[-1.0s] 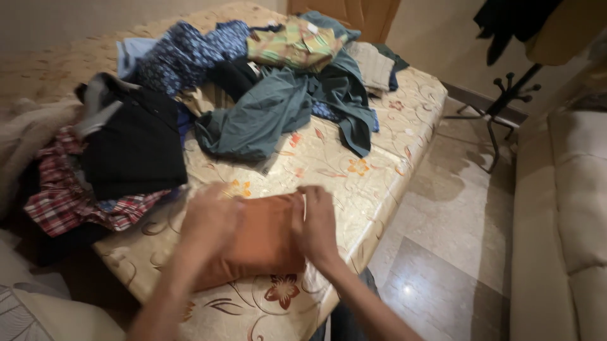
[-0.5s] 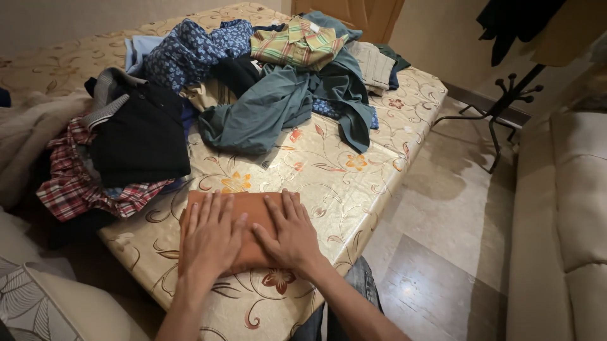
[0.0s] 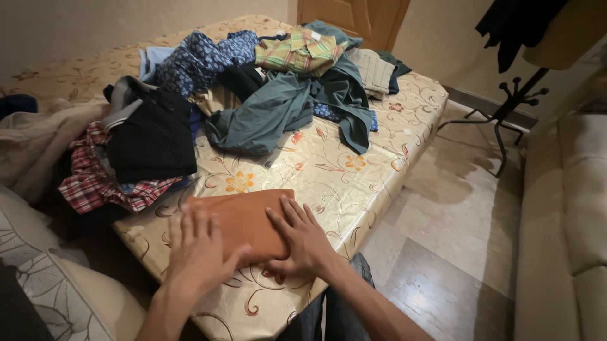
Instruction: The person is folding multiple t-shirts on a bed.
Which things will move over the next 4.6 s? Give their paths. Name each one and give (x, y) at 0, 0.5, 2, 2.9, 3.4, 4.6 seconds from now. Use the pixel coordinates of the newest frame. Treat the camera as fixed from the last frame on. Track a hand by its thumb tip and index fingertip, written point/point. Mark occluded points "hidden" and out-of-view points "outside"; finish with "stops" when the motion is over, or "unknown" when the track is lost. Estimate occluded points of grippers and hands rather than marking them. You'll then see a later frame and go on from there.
rust orange t-shirt: (241, 228) (243, 217) (245, 228) (267, 190) (281, 213) (283, 208)
left hand: (241, 240)/(201, 213) (201, 245)/(231, 210) (290, 257)/(272, 208) (218, 186)/(238, 176) (223, 192)/(222, 188) (256, 205)/(250, 195)
right hand: (263, 268)/(272, 206) (289, 229)/(276, 199) (305, 215)/(303, 194) (300, 203)/(297, 206) (316, 196)/(329, 186) (322, 182)/(316, 176)

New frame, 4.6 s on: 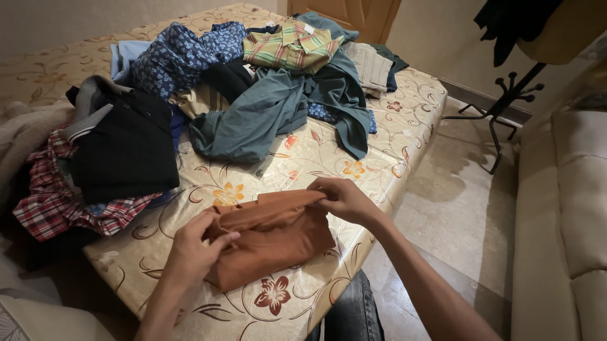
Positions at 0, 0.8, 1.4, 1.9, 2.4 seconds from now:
rust orange t-shirt: (270, 238) (261, 231) (260, 237) (254, 251) (259, 253)
left hand: (238, 236)/(231, 223) (249, 218)/(222, 202) (244, 226)/(196, 215) (219, 230)/(210, 229) (223, 254)/(220, 237)
right hand: (315, 205)/(309, 197) (294, 203)/(302, 195) (302, 221)/(324, 205) (293, 218)/(297, 228) (299, 230)/(301, 232)

